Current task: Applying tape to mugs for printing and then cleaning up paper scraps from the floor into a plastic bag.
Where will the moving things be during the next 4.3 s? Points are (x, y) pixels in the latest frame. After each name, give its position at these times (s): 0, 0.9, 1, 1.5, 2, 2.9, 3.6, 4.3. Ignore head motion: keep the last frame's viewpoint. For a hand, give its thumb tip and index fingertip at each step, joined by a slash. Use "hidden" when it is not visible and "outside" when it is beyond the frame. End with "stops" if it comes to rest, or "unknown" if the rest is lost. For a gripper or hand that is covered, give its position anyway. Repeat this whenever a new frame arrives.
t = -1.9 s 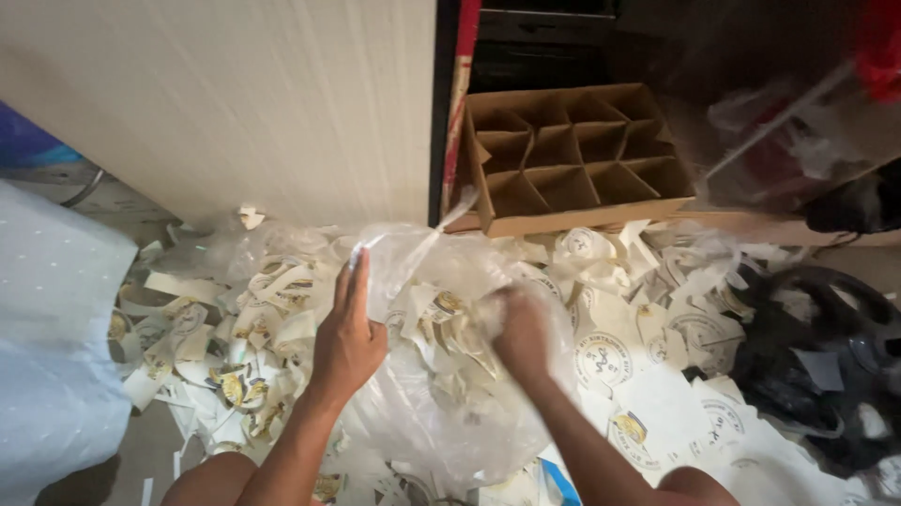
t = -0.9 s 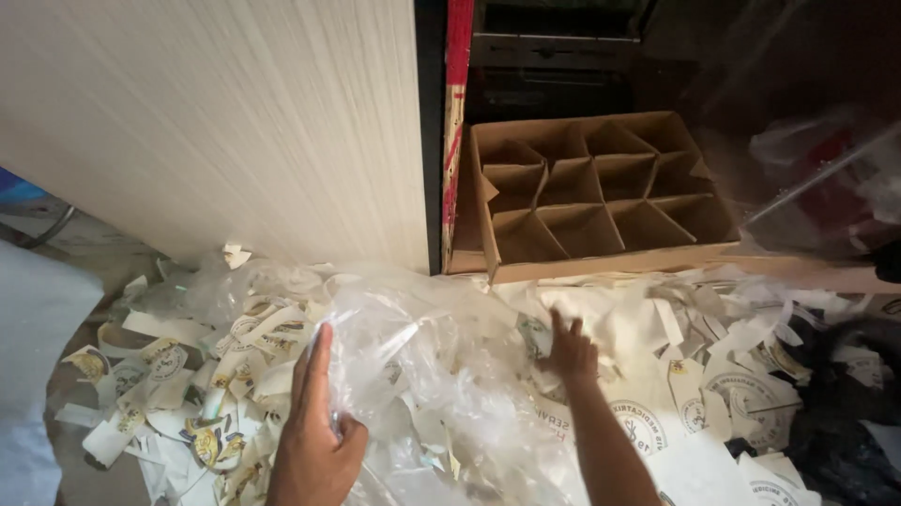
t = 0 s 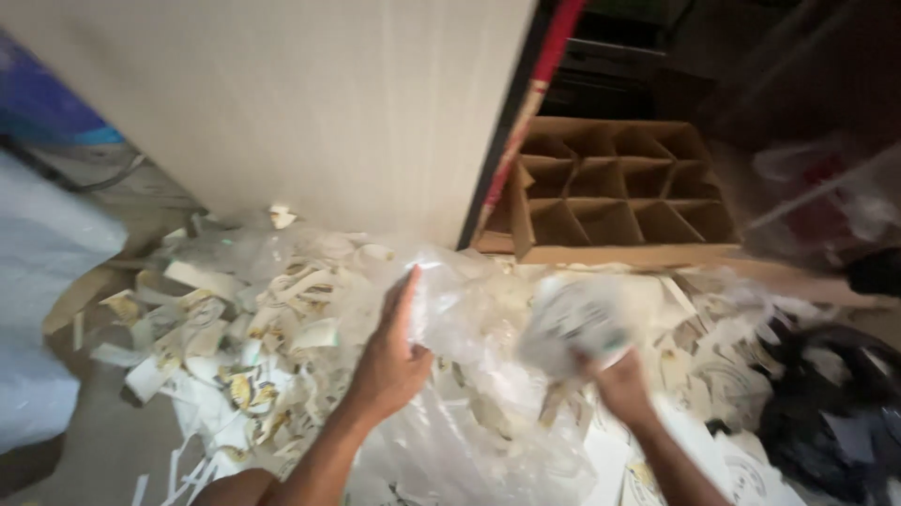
large clear plastic bag: (472, 394) (482, 398) (480, 392) (491, 370) (491, 368) (493, 363) (483, 379) (466, 411)
handful of white paper scraps: hidden (569, 327) (569, 327) (585, 337) (594, 351) (577, 345) (543, 313) (565, 354)
left hand: (418, 345)/(411, 266) (395, 362)/(389, 279) (396, 360)/(390, 277) (403, 361)/(392, 281) (402, 359)/(391, 283) (398, 368)/(389, 287) (396, 361)/(385, 284) (391, 374)/(396, 292)
right hand: (583, 357)/(583, 338) (525, 353)/(531, 351) (575, 342)/(583, 337) (550, 356)/(613, 346) (593, 336)/(595, 342) (561, 309)/(571, 264) (555, 330)/(555, 314) (580, 411)/(592, 335)

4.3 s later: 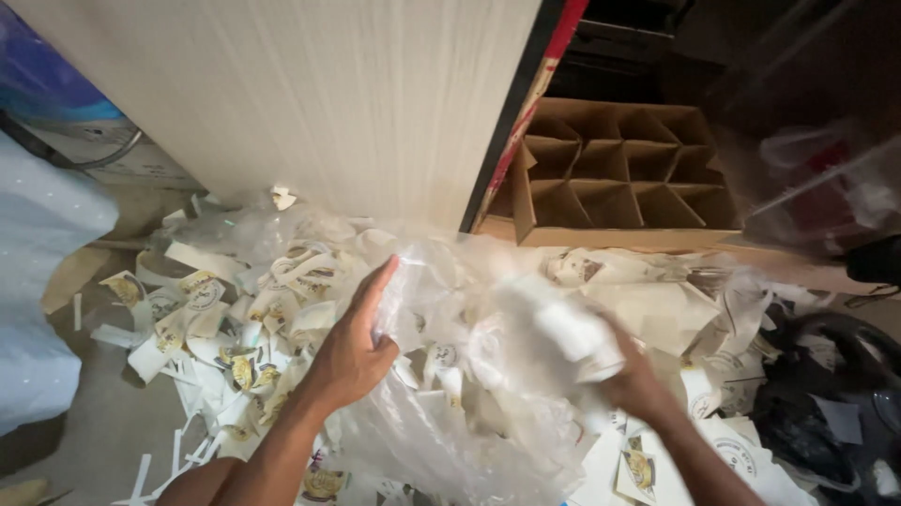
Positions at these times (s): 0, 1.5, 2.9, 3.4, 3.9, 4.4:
large clear plastic bag: (458, 379) (536, 354) (570, 339) stops
bundle of paper scraps and film: (289, 302) (289, 302) (325, 306) (355, 320) (301, 332) (309, 360)
left hand: (383, 339)/(391, 256) (435, 341)/(392, 277) (322, 293)/(304, 251) (378, 334)/(366, 312) (306, 359)/(300, 348) (345, 451)/(318, 388)
right hand: (572, 387)/(589, 312) (577, 215)/(585, 194) (348, 364)/(408, 328) (335, 373)/(348, 372) (316, 322)/(327, 291) (314, 352)/(337, 310)

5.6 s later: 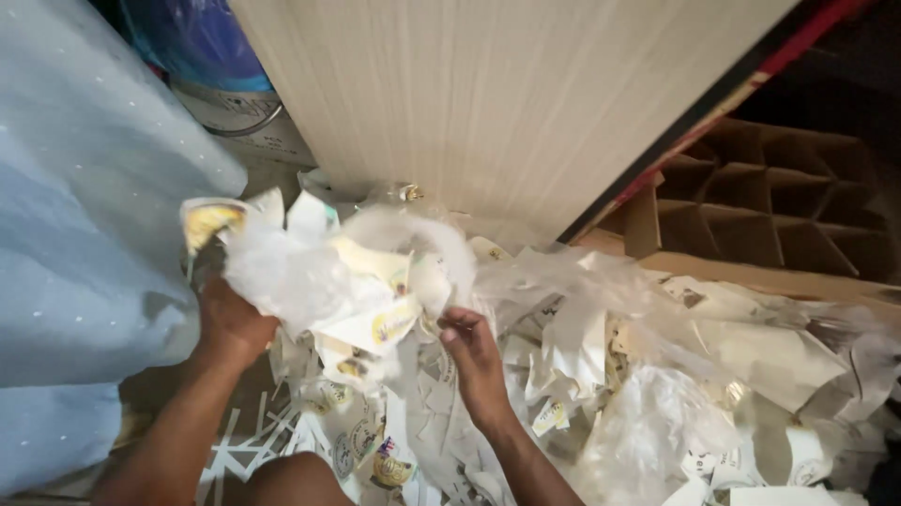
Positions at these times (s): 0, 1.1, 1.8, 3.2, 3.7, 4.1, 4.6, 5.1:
large clear plastic bag: (605, 379) (605, 379) (537, 403) (568, 350) stops
bundle of paper scraps and film: (331, 274) (568, 359) (539, 361) hidden hidden hidden hidden hidden
crumpled clear plastic wrap: (370, 234) (370, 234) (370, 234) (389, 265) (329, 307) (302, 305) (382, 257) (662, 293)
left hand: (287, 285)/(288, 259) (554, 396)/(551, 370) (476, 341)/(486, 300) (360, 276)/(367, 263) (346, 370)/(361, 363) (353, 334)/(345, 338) (410, 360)/(416, 344) (468, 339)/(471, 305)
right hand: (443, 339)/(447, 319) (573, 403)/(593, 365) (562, 372)/(558, 339) (419, 402)/(422, 396) (376, 345)/(415, 293) (347, 371)/(373, 321) (404, 346)/(416, 318) (648, 365)/(648, 363)

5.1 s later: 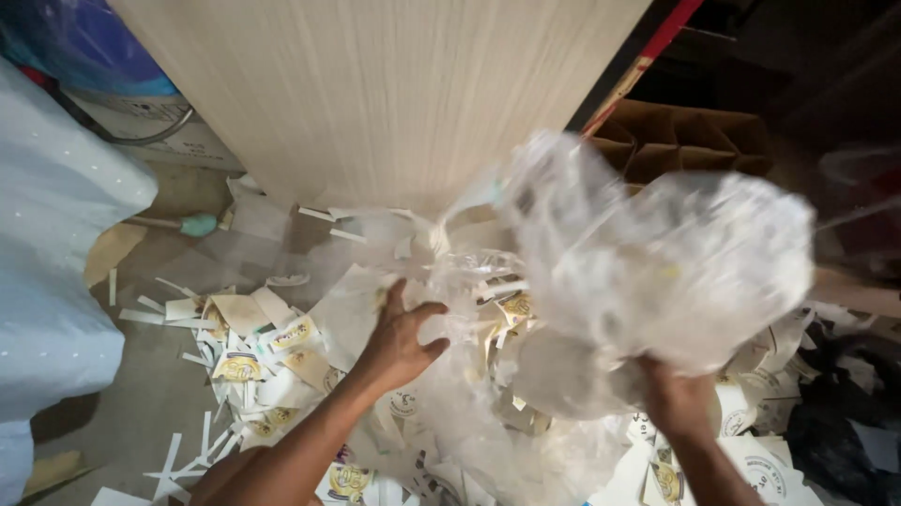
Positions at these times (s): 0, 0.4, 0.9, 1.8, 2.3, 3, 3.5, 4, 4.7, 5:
large clear plastic bag: (507, 387) (531, 389) (552, 369) (527, 370) (548, 354) (551, 348) (515, 284) stops
crumpled clear plastic wrap: (655, 267) (518, 319) hidden hidden hidden hidden hidden hidden hidden hidden
bunch of yellow-printed paper scraps: hidden hidden hidden hidden (314, 390) (314, 390) (314, 390) (268, 363) (218, 425) (181, 462)
left hand: (445, 343)/(444, 304) (438, 325)/(434, 281) (472, 337)/(499, 293) (458, 322)/(469, 267) (459, 319)/(482, 260) (440, 293)/(436, 256) (335, 329)/(318, 303) (328, 394)/(289, 350) (310, 423)/(285, 428) (283, 433)/(290, 418)
right hand: (646, 350)/(645, 345) (523, 377)/(525, 359) (519, 360)/(518, 340) (548, 341)/(537, 314) (504, 363)/(493, 332) (484, 352)/(487, 338) (389, 394)/(403, 344) (360, 377)/(366, 322) (308, 406)/(304, 352) (303, 481)/(277, 407)

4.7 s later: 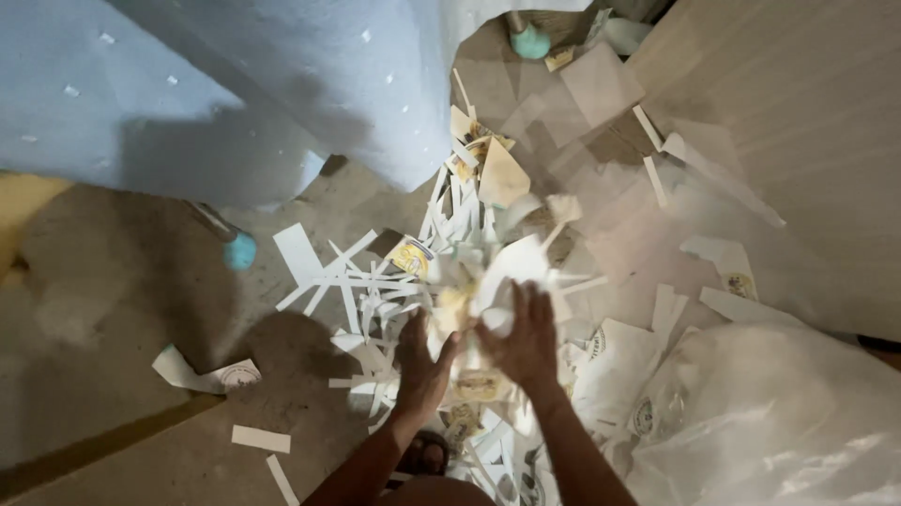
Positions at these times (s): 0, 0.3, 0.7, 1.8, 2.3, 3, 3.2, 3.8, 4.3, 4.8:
large clear plastic bag: (767, 422) (767, 422) (767, 422) (767, 422) (767, 422) (767, 422) (767, 422) outside outside outside
bunch of yellow-printed paper scraps: (472, 302) (448, 320) (440, 352) (544, 323) (600, 392) hidden outside outside outside hidden
left hand: (458, 334)/(418, 308) (457, 334)/(443, 311) (462, 332)/(439, 325) (492, 348)/(463, 327) (525, 377)/(530, 373) outside outside outside outside outside
right hand: (478, 324)/(519, 279) (437, 388)/(470, 307) (449, 366)/(456, 307) (542, 358)/(591, 352) (532, 474)/(567, 379) outside outside outside (736, 470)/(758, 444) outside

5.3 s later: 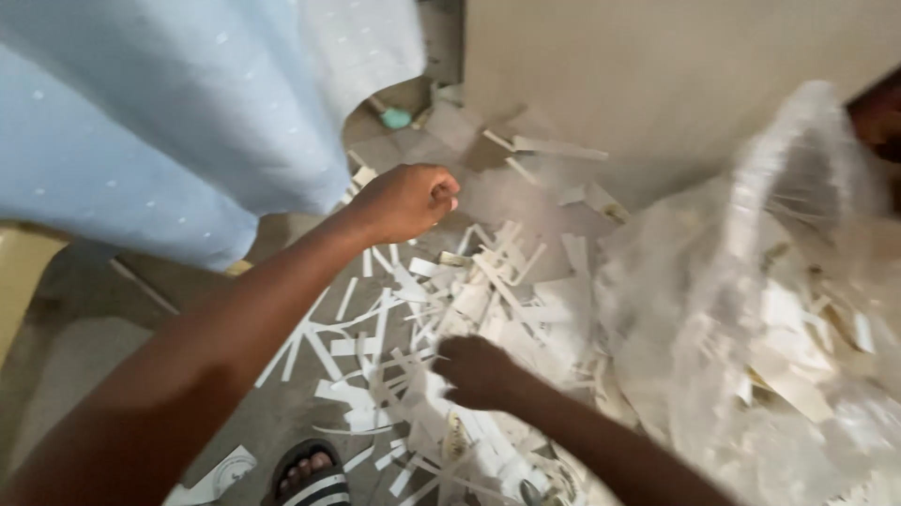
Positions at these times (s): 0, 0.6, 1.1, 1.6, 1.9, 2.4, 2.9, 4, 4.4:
bunch of translucent sheets: (486, 204) (486, 204) (349, 143) (392, 170) (404, 194) (386, 236) (391, 254) (435, 298) (424, 287)
left hand: (455, 204)/(451, 192) (313, 221)/(307, 196) (360, 192)/(344, 162) (396, 183)/(387, 151) (419, 222)/(414, 196) (376, 244)/(378, 245) (380, 274)/(373, 249) (441, 332)/(430, 281) (425, 292)/(423, 280)
right hand: (447, 398)/(439, 371) (342, 372)/(337, 346) (433, 342)/(441, 313) (437, 343)/(444, 320) (443, 252)/(462, 231) (413, 252)/(423, 229) (417, 289)/(430, 267) (419, 328)/(433, 307) (439, 318)/(433, 304)

